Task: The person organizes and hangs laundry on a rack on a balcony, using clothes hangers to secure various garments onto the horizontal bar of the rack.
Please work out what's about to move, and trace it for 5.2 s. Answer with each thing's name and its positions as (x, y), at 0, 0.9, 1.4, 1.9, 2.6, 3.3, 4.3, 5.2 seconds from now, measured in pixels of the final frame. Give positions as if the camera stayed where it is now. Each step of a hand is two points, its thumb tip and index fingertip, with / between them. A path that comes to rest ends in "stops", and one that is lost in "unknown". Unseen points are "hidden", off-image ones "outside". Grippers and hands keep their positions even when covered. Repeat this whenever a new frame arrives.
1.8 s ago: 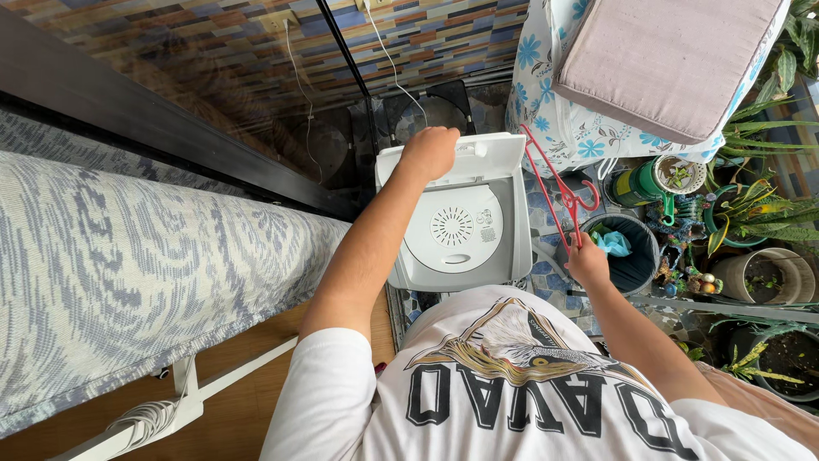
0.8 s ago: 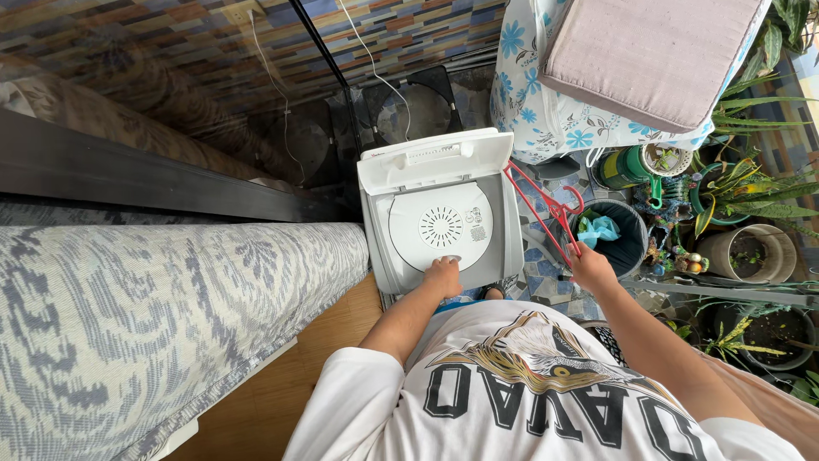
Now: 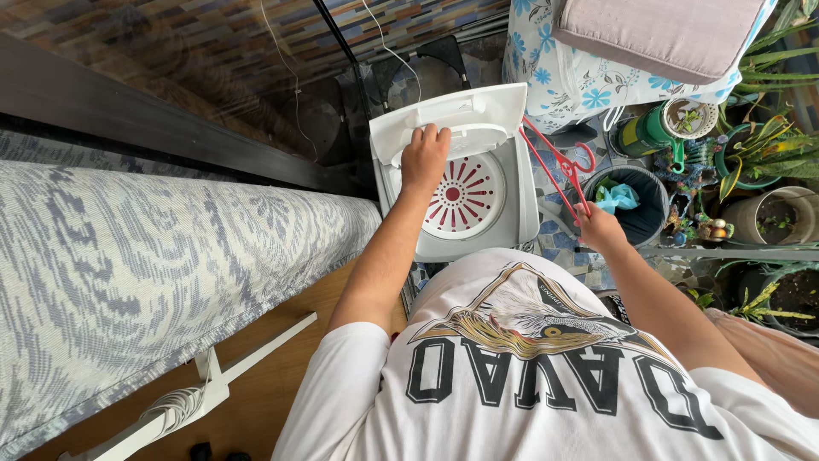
red plastic hanger: (563, 169) (580, 234) (776, 436) outside outside outside outside outside
left hand: (437, 146)/(440, 141) (541, 196)/(566, 163) (780, 375)/(788, 369) outside outside outside outside outside
right hand: (578, 206)/(576, 209) (596, 290)/(574, 290) outside outside outside outside outside outside

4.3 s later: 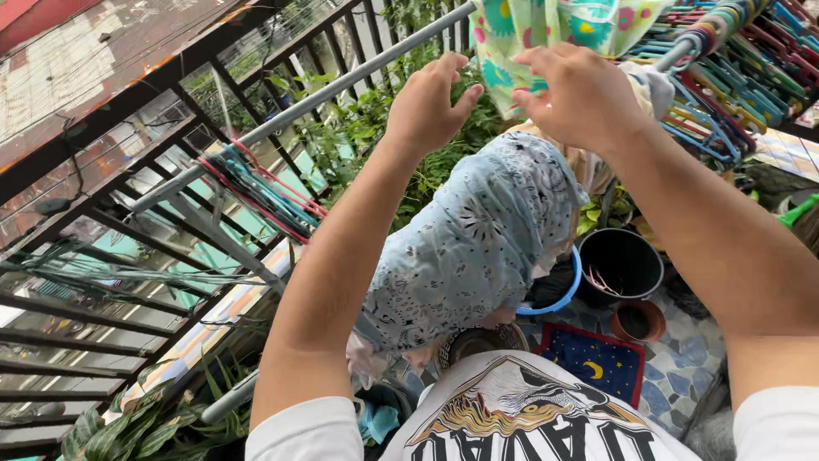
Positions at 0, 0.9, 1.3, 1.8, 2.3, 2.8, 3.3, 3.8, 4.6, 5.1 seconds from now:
light blue plastic hanger: (691, 118) (691, 118) (691, 118) (654, 105) (694, 80) (762, 97) (750, 229) (521, 422) (236, 362) (235, 115)
left hand: (480, 89)/(462, 59) (709, 238)/(699, 215) (694, 183)/(688, 166) (666, 154)/(652, 150) (703, 130)/(701, 139) (773, 138)/(780, 155) (815, 242)/outside (591, 376)/(618, 359) (351, 328)/(364, 315) (305, 105)/(300, 144)
right hand: (517, 97)/(521, 59) (768, 243)/(786, 229) (720, 188)/(732, 174) (703, 164)/(714, 147) (733, 138)/(739, 138) (804, 166)/(813, 177) outside (618, 357)/(630, 345) (402, 344)/(380, 332) (346, 132)/(306, 107)

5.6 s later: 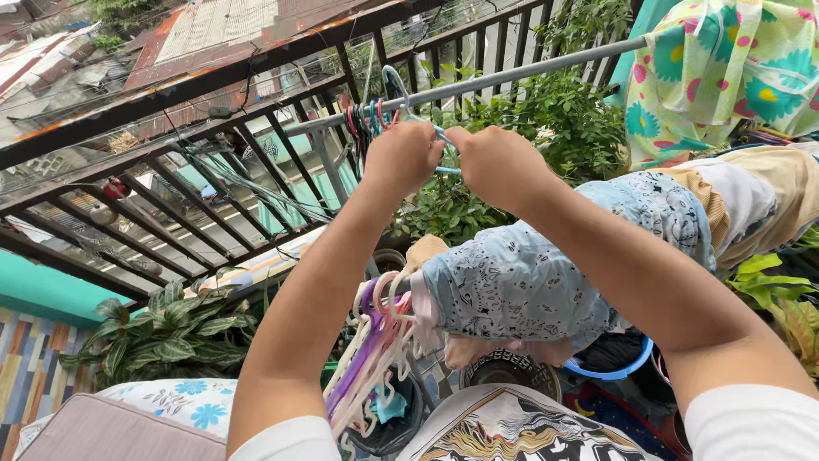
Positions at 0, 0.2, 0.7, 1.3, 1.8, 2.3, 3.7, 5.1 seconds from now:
light blue plastic hanger: (429, 134) (411, 101) (443, 141) (507, 135) (454, 123) (448, 129) (365, 184) (365, 184)
left hand: (440, 145)/(426, 146) (435, 127)/(428, 131) (497, 161)/(499, 170) (566, 149)/(577, 170) (476, 123)/(483, 146) (465, 147)/(465, 162) (432, 150)/(410, 109) (701, 301)/(700, 219)
right hand: (471, 161)/(454, 142) (451, 135)/(448, 125) (513, 175)/(500, 152) (579, 193)/(568, 159) (484, 162)/(485, 150) (477, 180)/(471, 159) (437, 156)/(436, 110) (688, 304)/(751, 248)

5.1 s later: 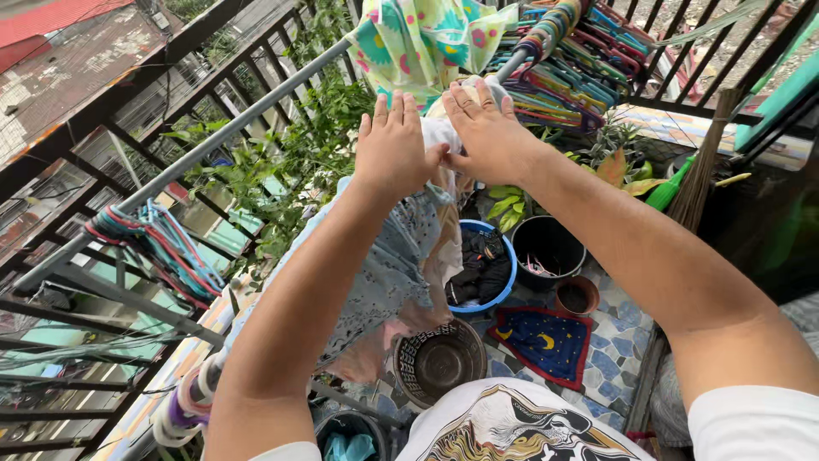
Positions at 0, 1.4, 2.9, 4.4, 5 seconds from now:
dark purple plastic hanger: hidden (546, 121) (584, 92) outside (321, 323)
left hand: (443, 148)/(404, 94) (575, 207)/(561, 168) (594, 123)/(600, 126) outside (301, 307)/(292, 308)
right hand: (442, 157)/(450, 94) (612, 202)/(625, 169) (631, 115)/(624, 102) outside (344, 241)/(339, 238)

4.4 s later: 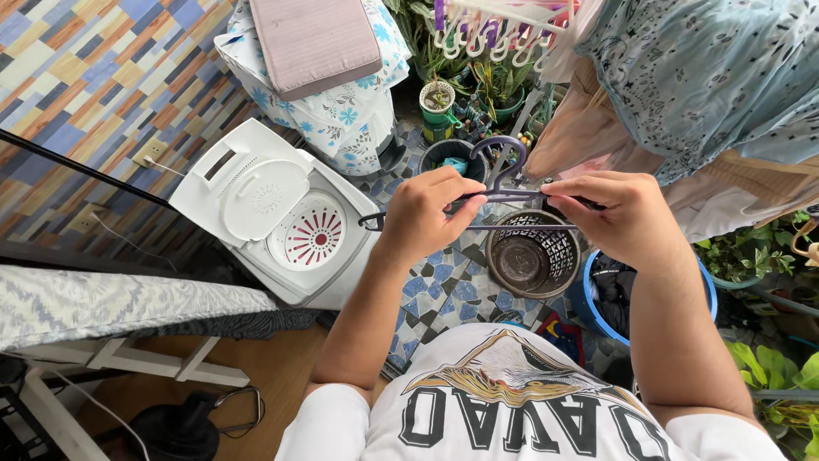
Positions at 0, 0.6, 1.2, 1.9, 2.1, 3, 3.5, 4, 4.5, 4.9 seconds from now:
dark purple plastic hanger: (499, 205) (747, 16) outside outside outside outside stops
left hand: (483, 197)/(480, 189) (731, 1)/outside outside outside outside outside outside outside outside outside
right hand: (556, 199)/(548, 186) (817, 28)/outside outside outside (777, 11)/outside outside outside outside outside outside

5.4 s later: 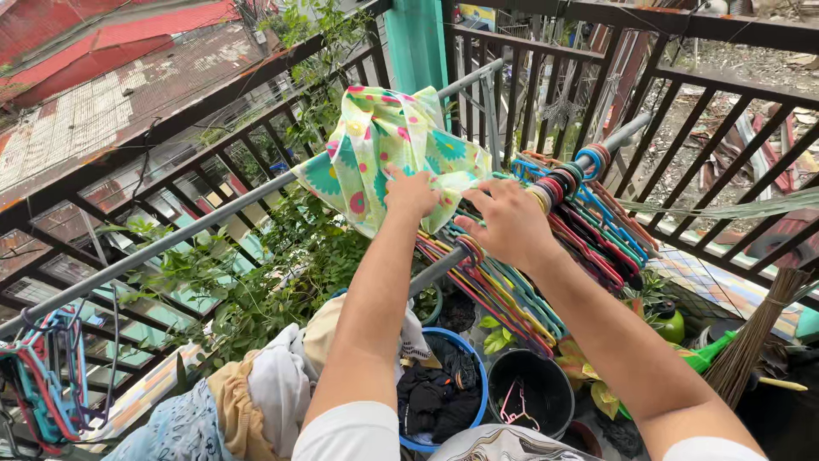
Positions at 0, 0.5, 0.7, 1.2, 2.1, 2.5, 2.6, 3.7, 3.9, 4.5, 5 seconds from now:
green floral fabric cover: (390, 151) (402, 149) (389, 143) (416, 157) (437, 185) (496, 277) (553, 342) outside outside outside outside
left hand: (441, 192)/(426, 173) (444, 166)/(438, 161) (469, 123)/(450, 130) (377, 131)/(375, 74) (489, 234)/(494, 185) (497, 332)/(516, 193) (499, 427)/(537, 292) outside outside outside outside
right hand: (459, 221)/(467, 195) (469, 199)/(476, 169) (451, 190)/(488, 121) (491, 154)/(479, 135) (452, 189)/(463, 153) (493, 257)/(504, 220) (526, 298)/(540, 259) outside outside outside outside

